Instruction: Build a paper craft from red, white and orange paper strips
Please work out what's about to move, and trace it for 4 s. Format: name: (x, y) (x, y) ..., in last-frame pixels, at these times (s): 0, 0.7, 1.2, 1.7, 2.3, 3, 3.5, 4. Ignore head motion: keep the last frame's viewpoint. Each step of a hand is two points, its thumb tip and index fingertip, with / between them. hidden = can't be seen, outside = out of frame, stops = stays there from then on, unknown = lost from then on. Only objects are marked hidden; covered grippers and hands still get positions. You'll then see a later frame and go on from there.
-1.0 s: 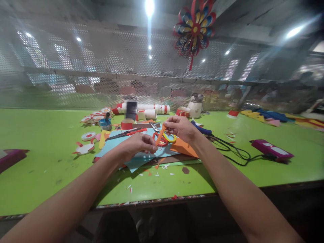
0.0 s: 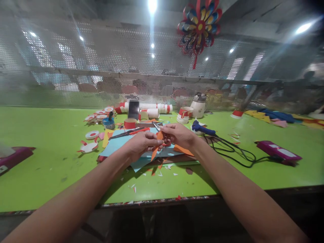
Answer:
orange paper strip: (157, 145) (158, 150) (158, 146) (152, 140) (171, 171) (182, 186) (180, 183) (177, 185)
dark blue glue gun: (202, 129) (202, 129) (202, 129) (202, 129) (202, 129) (201, 122) (198, 124) (208, 116)
left hand: (165, 142)/(161, 144) (164, 139)/(158, 145) (164, 138)/(159, 143) (157, 131)/(151, 126) (177, 162)/(172, 161) (183, 177)/(183, 178) (175, 180)/(183, 187) (172, 186)/(182, 182)
right hand: (160, 127)/(163, 135) (158, 133)/(162, 137) (167, 117)/(170, 124) (176, 111)/(180, 118) (198, 130)/(200, 135) (203, 131)/(201, 127) (196, 132)/(201, 131) (205, 122)/(207, 121)

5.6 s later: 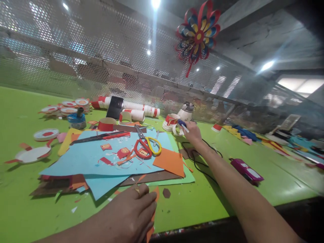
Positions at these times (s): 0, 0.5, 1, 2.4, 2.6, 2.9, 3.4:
orange paper strip: hidden (154, 216) (155, 214) (153, 214) (155, 211) (155, 209) (155, 207)
dark blue glue gun: (183, 125) (187, 126) (180, 134) (179, 131) stops
right hand: (184, 127)/(184, 124) (188, 129)/(187, 127) (183, 138)/(181, 133) (170, 138)/(166, 137) (169, 134)/(166, 135) (131, 121)/(131, 125) (81, 114)/(84, 115)

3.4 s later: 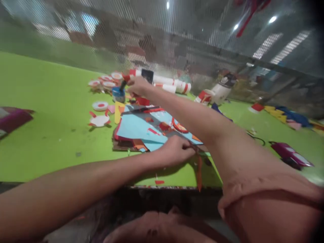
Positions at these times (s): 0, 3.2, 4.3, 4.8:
black pen with blue-painted tip: (124, 84) (125, 77) (126, 77) (132, 81)
right hand: (124, 89)/(126, 90) (124, 66)/(126, 72) (124, 59)/(131, 71) (133, 64)/(138, 74)

